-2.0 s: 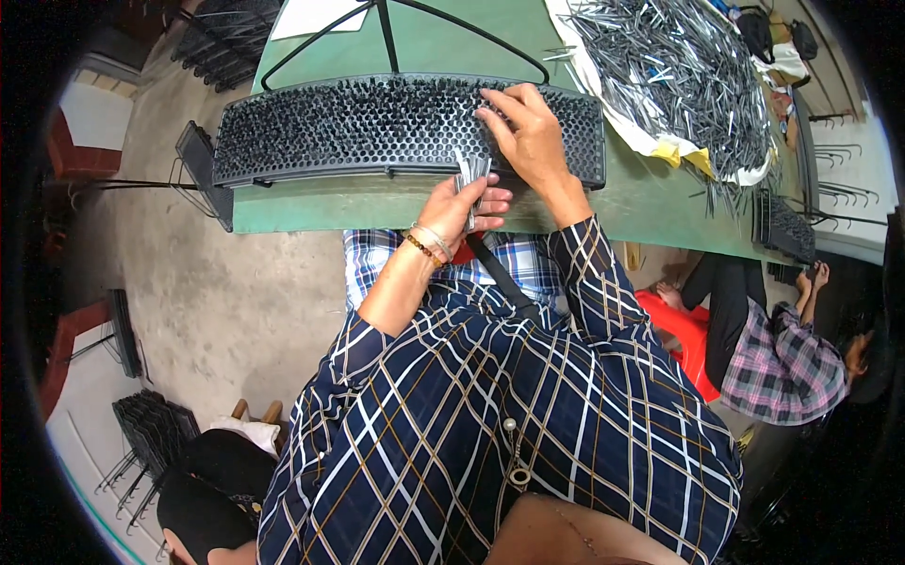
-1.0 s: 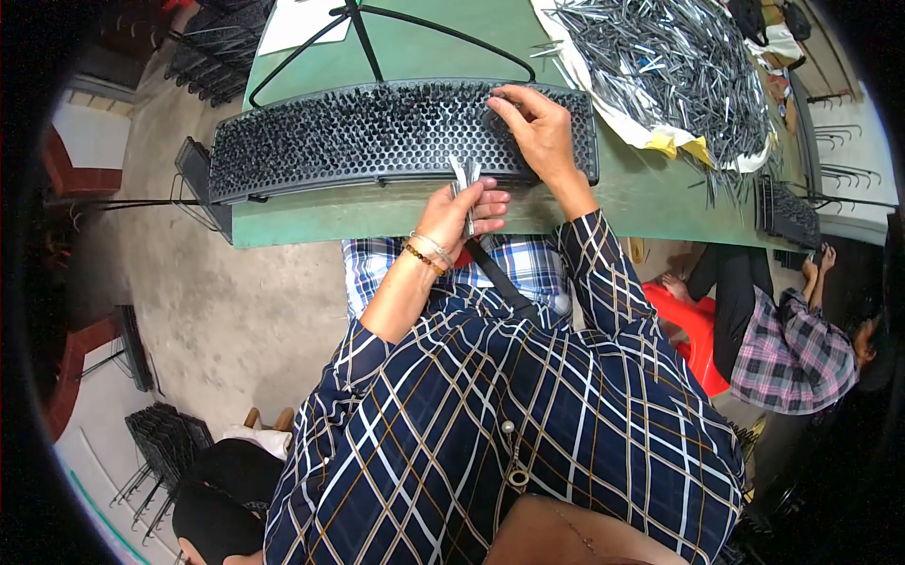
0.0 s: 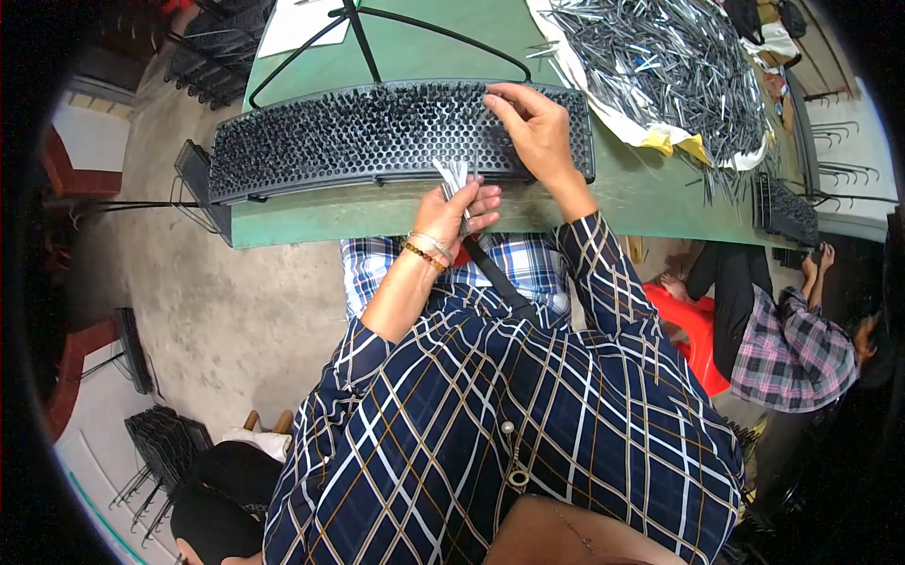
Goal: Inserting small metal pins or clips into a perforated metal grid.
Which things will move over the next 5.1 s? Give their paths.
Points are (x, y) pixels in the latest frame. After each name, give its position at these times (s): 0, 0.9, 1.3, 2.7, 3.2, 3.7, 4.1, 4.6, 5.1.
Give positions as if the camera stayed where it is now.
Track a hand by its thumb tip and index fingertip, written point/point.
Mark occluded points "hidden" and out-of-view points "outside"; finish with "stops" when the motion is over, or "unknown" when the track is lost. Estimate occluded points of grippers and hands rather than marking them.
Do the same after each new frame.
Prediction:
small bundle of silver metal pins: (455, 184) (455, 182) (458, 180) (460, 182) (459, 173) (460, 178) (469, 173) (475, 184) (473, 184)
left hand: (473, 179)/(481, 180) (477, 180)/(483, 178) (477, 174)/(487, 177) (472, 174)/(484, 173) (475, 172)/(489, 173) (477, 175)/(490, 173) (484, 175)/(498, 177) (487, 179)/(503, 184) (484, 180)/(499, 187)
right hand: (491, 101)/(493, 89) (480, 121)/(475, 107) (489, 114)/(491, 100) (479, 164)/(479, 157) (485, 160)/(487, 158) (492, 170)/(491, 166) (510, 150)/(506, 147) (526, 100)/(524, 91) (516, 109)/(517, 100)

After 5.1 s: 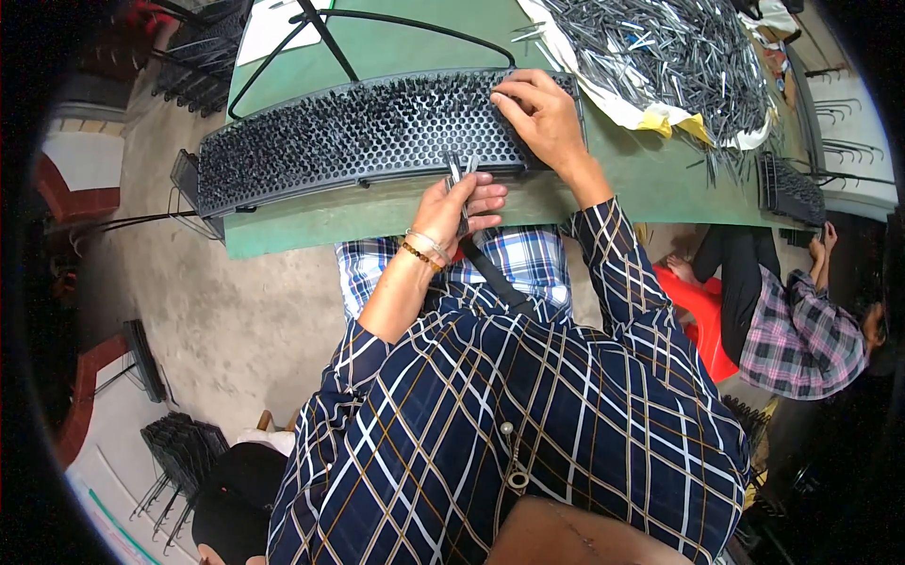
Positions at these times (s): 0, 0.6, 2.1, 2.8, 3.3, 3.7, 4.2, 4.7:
small bundle of silver metal pins: (461, 179) (474, 177) (423, 186) (435, 193) stops
left hand: (472, 175)/(488, 180) (487, 175)/(503, 180) (435, 176)/(452, 176) (446, 182)/(463, 181) stops
right hand: (500, 98)/(500, 89) (522, 108)/(522, 96) (439, 94)/(443, 86) (430, 109)/(434, 100) (428, 114)/(434, 106) (433, 112)/(435, 100) (431, 122)/(425, 109) (437, 164)/(436, 163)

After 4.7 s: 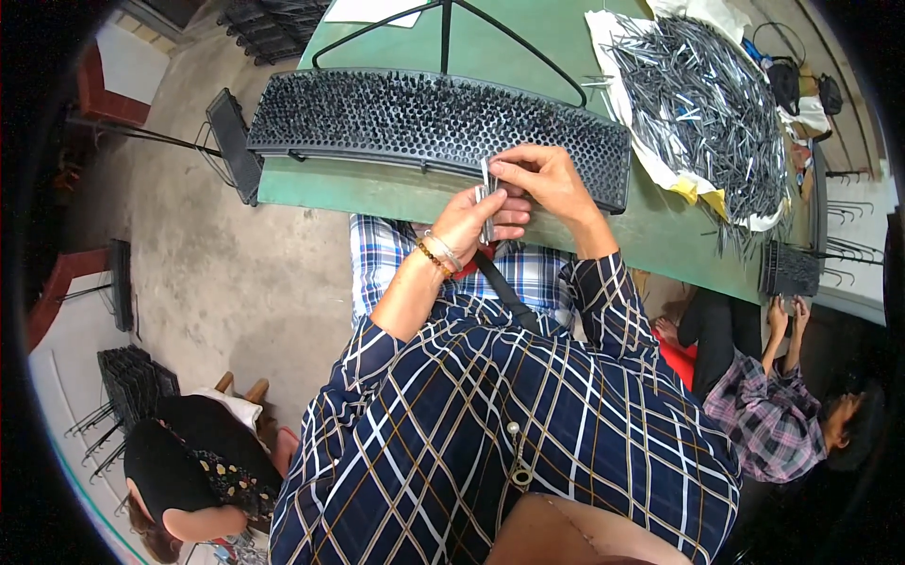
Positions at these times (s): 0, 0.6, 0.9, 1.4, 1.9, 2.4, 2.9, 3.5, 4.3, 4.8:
small bundle of silver metal pins: (485, 198) (484, 211) (487, 211) (479, 197) (450, 203) (446, 202) (432, 199) (431, 202) (439, 201) (427, 185)
left hand: (498, 190)/(515, 190) (499, 201)/(509, 199) (500, 202)/(516, 201) (494, 194)/(509, 194) (463, 191)/(480, 190) (458, 188)/(474, 186) (446, 185)/(462, 182) (447, 193)/(460, 183) (445, 188)/(459, 184) (433, 186)/(449, 184)
right hand: (499, 169)/(496, 169) (497, 112)/(498, 99) (497, 116)/(498, 103) (473, 154)/(476, 148) (461, 110)/(461, 110) (438, 123)/(444, 117) (440, 127)/(444, 118) (443, 123)/(446, 110) (429, 174)/(433, 167) (429, 146)/(431, 152)

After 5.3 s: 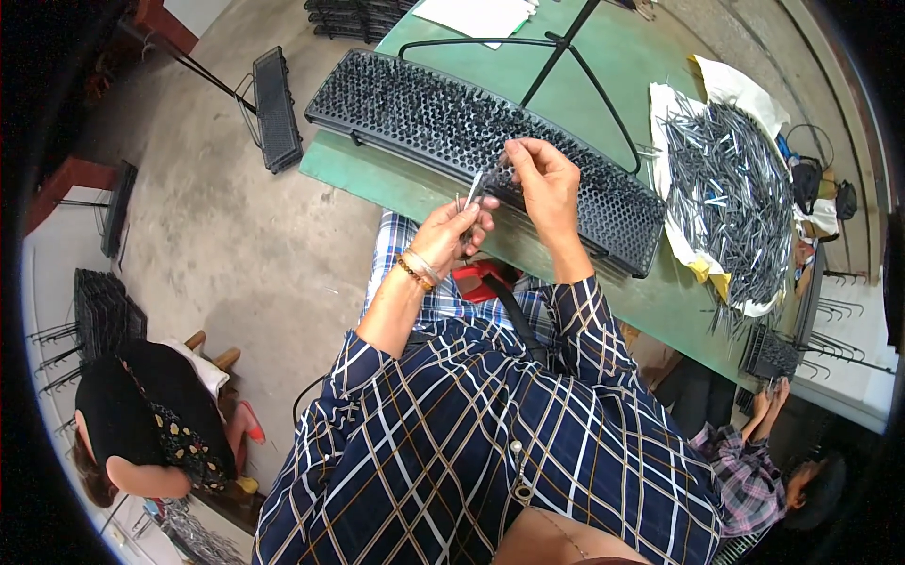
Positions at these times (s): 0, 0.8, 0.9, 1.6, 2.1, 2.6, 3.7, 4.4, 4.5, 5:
small bundle of silver metal pins: (471, 201) (463, 204) (462, 204) (462, 205) (461, 203) (458, 202) (475, 225) (471, 222) (471, 222) (478, 215)
left hand: (476, 206)/(493, 206) (466, 206)/(486, 206) (468, 206)/(485, 205) (468, 207)/(485, 207) (469, 205)/(485, 207) (469, 205)/(487, 207) (480, 210)/(497, 211) (479, 231)/(488, 216) (479, 232)/(489, 216) (485, 227)/(494, 220)
right hand: (512, 146)/(506, 147) (479, 147)/(483, 143) (478, 145)/(482, 140) (477, 148)/(479, 142) (480, 158)/(477, 146) (477, 166)/(478, 156) (508, 146)/(510, 144) (489, 158)/(493, 150) (481, 163)/(485, 156) (493, 159)/(497, 151)

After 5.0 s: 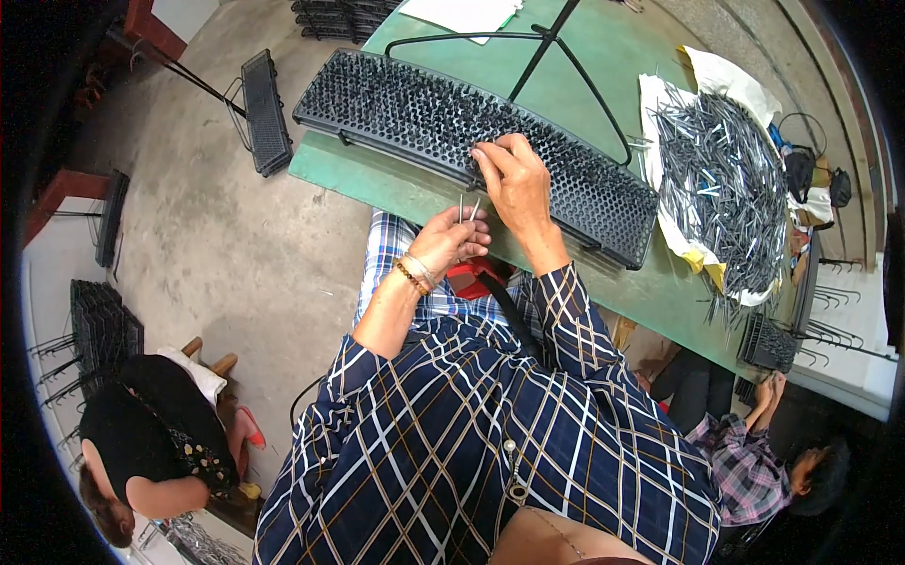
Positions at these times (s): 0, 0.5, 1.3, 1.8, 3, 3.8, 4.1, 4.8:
small bundle of silver metal pins: (468, 212) (468, 206) (495, 196) hidden hidden hidden hidden hidden
left hand: (475, 223)/(484, 216) (470, 217)/(482, 214) (489, 223)/(498, 219) (487, 229)/(494, 219) (487, 228)/(494, 218) (500, 225)/(506, 216) (500, 227)/(507, 219) (587, 168)/(593, 162)
right hand: (480, 154)/(484, 147) (474, 160)/(477, 149) (511, 181)/(509, 179) (523, 154)/(523, 147) (516, 161)/(519, 152) (526, 185)/(525, 167) (540, 191)/(542, 169) (654, 282)/(655, 276)

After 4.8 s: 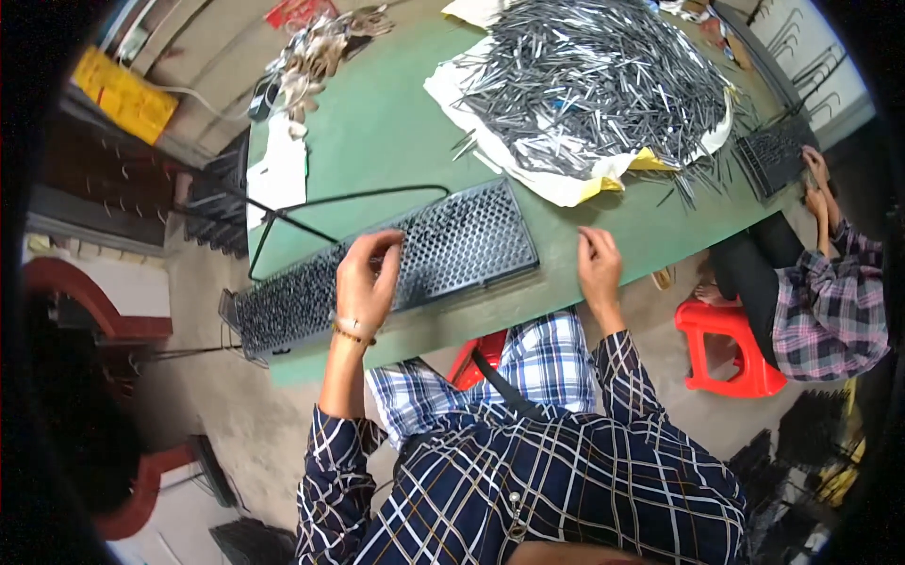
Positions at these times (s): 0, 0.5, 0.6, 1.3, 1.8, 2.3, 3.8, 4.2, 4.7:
handful of silver metal pins: hidden hidden hidden (479, 96) (487, 96) (500, 92) (534, 103) (588, 123) (590, 124)
left hand: (394, 250)/(397, 237) (489, 113)/(453, 74) (508, 104)/(459, 75) (513, 107)/(470, 93) (504, 91)/(478, 91) (496, 72)/(498, 78) (526, 71)/(527, 77) (573, 89)/(576, 100) (592, 98)/(587, 102)
right hand: (586, 237)/(583, 230) (575, 247)/(574, 237) (581, 247)/(579, 239) (578, 249)/(576, 240) (579, 249)/(578, 240) (580, 246)/(579, 237) (623, 192)/(627, 178) (628, 104)/(614, 100) (615, 122)/(594, 110)

